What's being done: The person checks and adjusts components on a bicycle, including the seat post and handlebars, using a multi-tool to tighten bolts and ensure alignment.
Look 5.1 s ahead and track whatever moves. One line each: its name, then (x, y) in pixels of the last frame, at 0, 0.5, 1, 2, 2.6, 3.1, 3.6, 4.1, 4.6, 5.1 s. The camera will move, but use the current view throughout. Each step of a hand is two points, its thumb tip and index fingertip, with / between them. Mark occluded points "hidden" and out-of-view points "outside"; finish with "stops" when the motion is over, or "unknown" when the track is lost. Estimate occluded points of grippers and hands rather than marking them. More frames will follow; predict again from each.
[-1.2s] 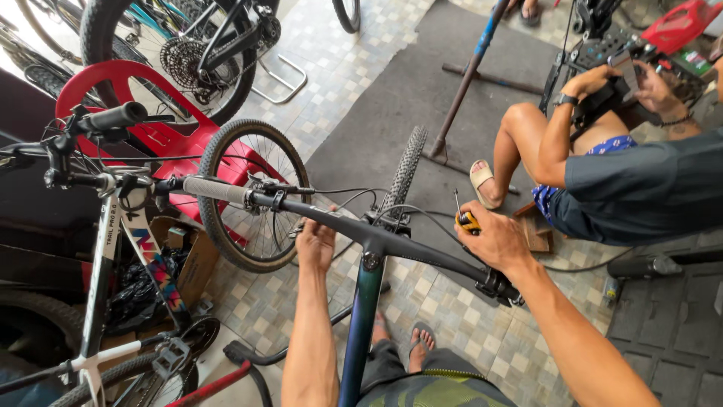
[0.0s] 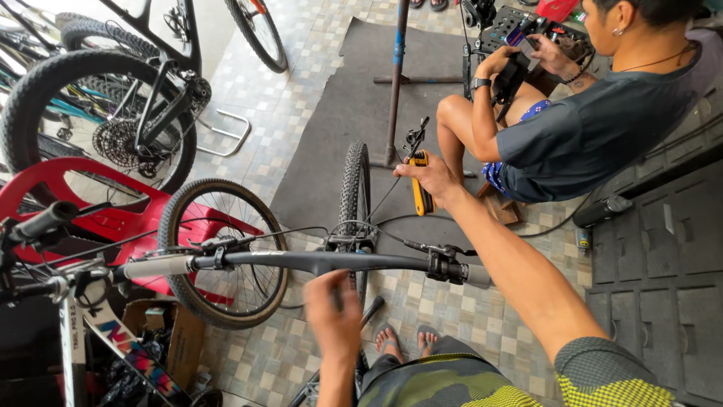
yellow and black multi-tool: (420, 185) (414, 184) (356, 160) (369, 154) outside outside outside hidden hidden hidden
iridescent blue-purple mountain bike: (323, 275) (321, 277) (302, 274) (301, 266) (268, 253) (275, 216) (282, 181) (282, 255) (266, 265) (276, 264)
black brake lever with hose: (416, 138) (417, 140) (324, 106) hidden hidden hidden hidden hidden hidden (304, 193)
left hand: (346, 287)/(340, 273) (416, 276)/(430, 239) (429, 281)/(407, 237) (411, 265)/(404, 230) (357, 239)/(341, 199) unknown
right hand: (399, 168)/(404, 164) (395, 168)/(400, 160) (334, 149)/(337, 140) (350, 150)/(358, 141) outside outside outside outside/(542, 379) (365, 185)/(360, 178) (302, 181)/(297, 191)

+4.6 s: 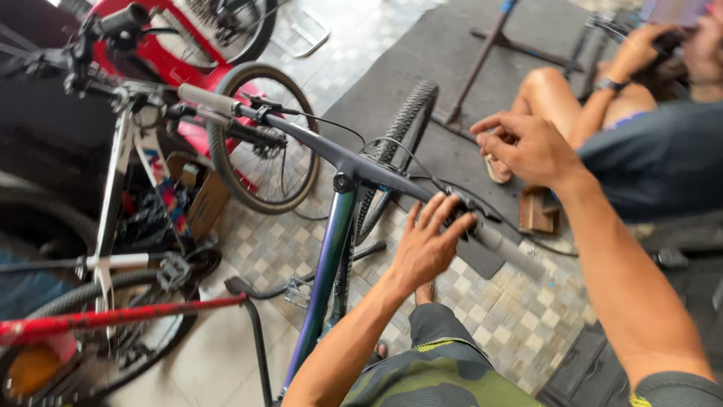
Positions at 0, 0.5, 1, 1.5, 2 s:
black brake lever with hose: hidden (393, 133) (508, 89) (486, 253) (494, 244)
left hand: (451, 237)/(473, 217) (468, 225)/(460, 188) (460, 231)/(447, 197) (458, 214)/(451, 171) (379, 190)/(403, 155)
right hand: (486, 141)/(480, 133) (396, 120)/(386, 129) (484, 94)/(477, 95) (465, 240)/(459, 230) (470, 226)/(467, 216)

